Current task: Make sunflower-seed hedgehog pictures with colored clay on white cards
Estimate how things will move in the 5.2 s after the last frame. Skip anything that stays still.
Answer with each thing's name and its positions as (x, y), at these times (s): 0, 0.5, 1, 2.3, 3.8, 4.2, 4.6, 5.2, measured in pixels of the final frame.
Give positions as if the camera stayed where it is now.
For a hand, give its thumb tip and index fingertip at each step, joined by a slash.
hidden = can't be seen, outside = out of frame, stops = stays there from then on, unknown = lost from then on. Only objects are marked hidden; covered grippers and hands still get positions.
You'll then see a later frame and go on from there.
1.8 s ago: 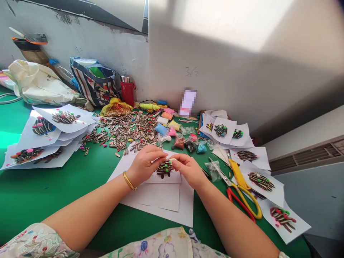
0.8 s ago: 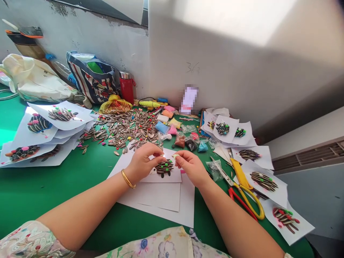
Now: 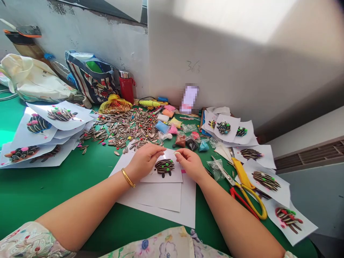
left hand: (162, 152)/(166, 150) (164, 154)/(162, 157) (163, 153)/(160, 154) (163, 153)/(164, 155) (164, 159)/(165, 160) (165, 160)/(165, 160) (165, 159)/(164, 159) (159, 157)/(160, 159)
right hand: (176, 154)/(175, 156) (175, 155)/(173, 156) (175, 155)/(174, 157) (177, 155)/(175, 151) (174, 160)/(167, 159) (172, 161)/(165, 160) stops

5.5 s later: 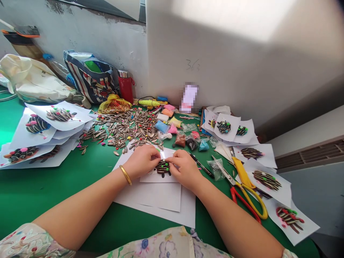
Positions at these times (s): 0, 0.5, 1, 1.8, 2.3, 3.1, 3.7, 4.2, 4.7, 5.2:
small pale yellow clay lump: hidden hidden hidden hidden hidden (177, 154) (177, 152) (169, 158) (170, 163) (171, 162)
left hand: (158, 158)/(159, 161) (157, 159)/(159, 162) (157, 159)/(159, 161) (157, 159)/(159, 162) (157, 159)/(159, 162) (157, 158)/(158, 161) (158, 151)/(159, 152) (168, 160)/(172, 155) (168, 160)/(164, 165) (168, 161)/(163, 164)
right hand: (171, 163)/(164, 161) (172, 163)/(164, 160) (172, 164)/(162, 159) (172, 165)/(162, 160) (173, 164)/(164, 159) (182, 154)/(176, 149) (178, 154)/(176, 152) (172, 160)/(170, 159) (169, 165)/(167, 163) (171, 164)/(169, 165)

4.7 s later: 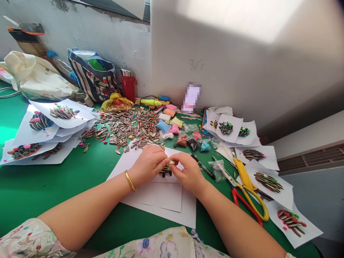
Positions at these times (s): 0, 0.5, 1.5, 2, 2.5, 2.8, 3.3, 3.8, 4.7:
small pale yellow clay lump: (171, 163) (173, 162) (170, 161) (175, 157) (174, 159) (179, 149) (177, 151) hidden hidden
left hand: (170, 160)/(166, 164) (170, 160)/(165, 164) (170, 161)/(168, 162) (168, 157)/(167, 156) (168, 158)/(168, 157) (164, 152)/(167, 151) (166, 155)/(166, 155) (167, 154)/(164, 161) (168, 157)/(164, 159)
right hand: (170, 165)/(168, 163) (173, 163)/(171, 165) (173, 163)/(170, 163) (177, 159)/(175, 157) (176, 159)/(174, 159) (183, 153)/(179, 148) (180, 157)/(175, 151) (178, 160)/(170, 154) (179, 159)/(172, 153)

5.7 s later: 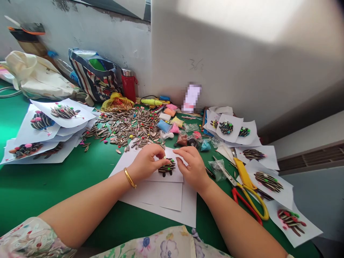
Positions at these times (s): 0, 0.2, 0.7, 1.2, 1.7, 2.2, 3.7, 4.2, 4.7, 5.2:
small plastic bag of red clay: (197, 135) (197, 135) (197, 135) (197, 135) (197, 135) (197, 135) hidden (175, 133) (166, 144) (176, 157)
left hand: (170, 159)/(163, 160) (169, 157)/(168, 158) (172, 162)/(165, 170) (166, 153)/(166, 159) (164, 152)/(163, 158) (165, 152)/(160, 160) (165, 151)/(168, 148) (165, 151)/(167, 147) (167, 153)/(169, 140) (171, 159)/(173, 154)
right hand: (179, 157)/(173, 151) (178, 159)/(172, 152) (172, 165)/(168, 160) (180, 163)/(178, 164) (177, 170)/(178, 170) (178, 170)/(179, 169) (188, 150)/(182, 141) (179, 150)/(174, 138) (174, 160)/(169, 147) (173, 159)/(171, 153)

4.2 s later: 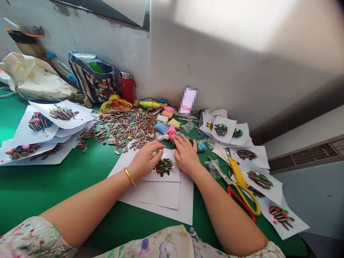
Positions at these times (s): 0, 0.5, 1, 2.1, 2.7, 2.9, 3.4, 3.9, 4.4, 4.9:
small plastic bag of red clay: (173, 134) (165, 145) (174, 157) (174, 158) (175, 155) (175, 155) (173, 160) (172, 163) (175, 161) (175, 161)
left hand: (163, 152)/(165, 148) (165, 153)/(167, 141) (169, 159)/(171, 154) (165, 155)/(168, 154) (164, 155)/(167, 154) (165, 157)/(167, 155) (167, 159)/(167, 160) (167, 161)/(167, 161) (167, 160)/(167, 159) (166, 158)/(165, 157)
right hand: (177, 151)/(172, 139) (171, 160)/(167, 147) (170, 159)/(169, 154) (170, 161)/(170, 157) (174, 158)/(173, 155) (172, 159)/(173, 156) (172, 159)/(171, 159) (174, 157)/(171, 156) (169, 166)/(170, 157) (169, 166)/(171, 157)

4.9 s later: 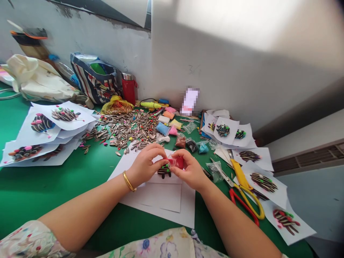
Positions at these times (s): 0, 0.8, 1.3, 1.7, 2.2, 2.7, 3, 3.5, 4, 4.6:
small plastic bag of red clay: (176, 163) (176, 163) (176, 162) (179, 160) (190, 147) (190, 152) hidden hidden hidden hidden
left hand: (168, 159)/(166, 159) (168, 161)/(167, 159) (166, 157)/(165, 161) (165, 154)/(167, 154) (163, 150)/(163, 151) (162, 149)/(164, 153) (166, 153)/(163, 152) (165, 153)/(163, 154) (166, 157)/(167, 157) (169, 161)/(166, 165)
right hand: (171, 168)/(173, 158) (170, 169)/(171, 159) (171, 169)/(172, 158) (173, 166)/(174, 155) (189, 151)/(190, 146) (189, 152)/(188, 148) (184, 155)/(181, 151) (180, 159)/(176, 155) (179, 160)/(174, 157) (175, 164)/(171, 161)

